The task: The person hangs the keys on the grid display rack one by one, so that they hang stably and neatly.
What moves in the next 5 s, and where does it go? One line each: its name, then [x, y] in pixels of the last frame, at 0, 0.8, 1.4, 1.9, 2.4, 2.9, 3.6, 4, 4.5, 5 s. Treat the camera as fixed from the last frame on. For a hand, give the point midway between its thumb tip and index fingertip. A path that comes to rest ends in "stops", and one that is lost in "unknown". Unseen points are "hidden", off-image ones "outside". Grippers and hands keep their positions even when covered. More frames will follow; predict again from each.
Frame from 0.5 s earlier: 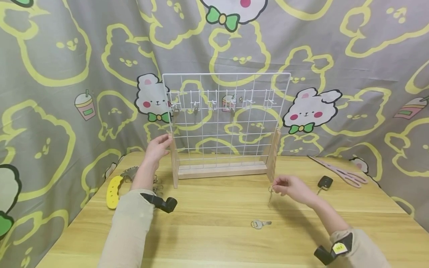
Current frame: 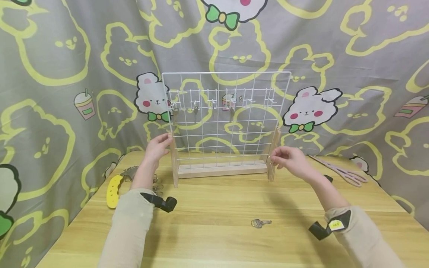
dark metal key with ring: [270, 165] [266, 135] [258, 120] [256, 111] [253, 113] [247, 113] stops
right hand: [273, 160] [267, 126] [259, 109] [257, 101] [257, 104] [260, 113] [269, 142] [268, 168] [263, 197] [260, 210]

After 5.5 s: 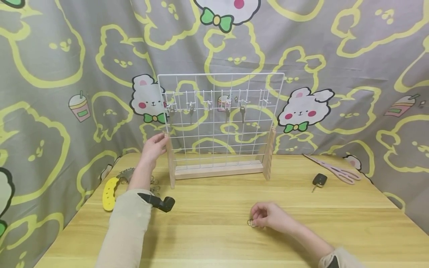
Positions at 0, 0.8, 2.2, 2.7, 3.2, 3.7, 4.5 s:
silver key with ring: [254, 223] [250, 224] [254, 215] [266, 190] [277, 155] [274, 126] [271, 111]
right hand: [252, 222] [249, 229] [258, 212] [268, 186] [280, 148] [279, 117] [273, 102]

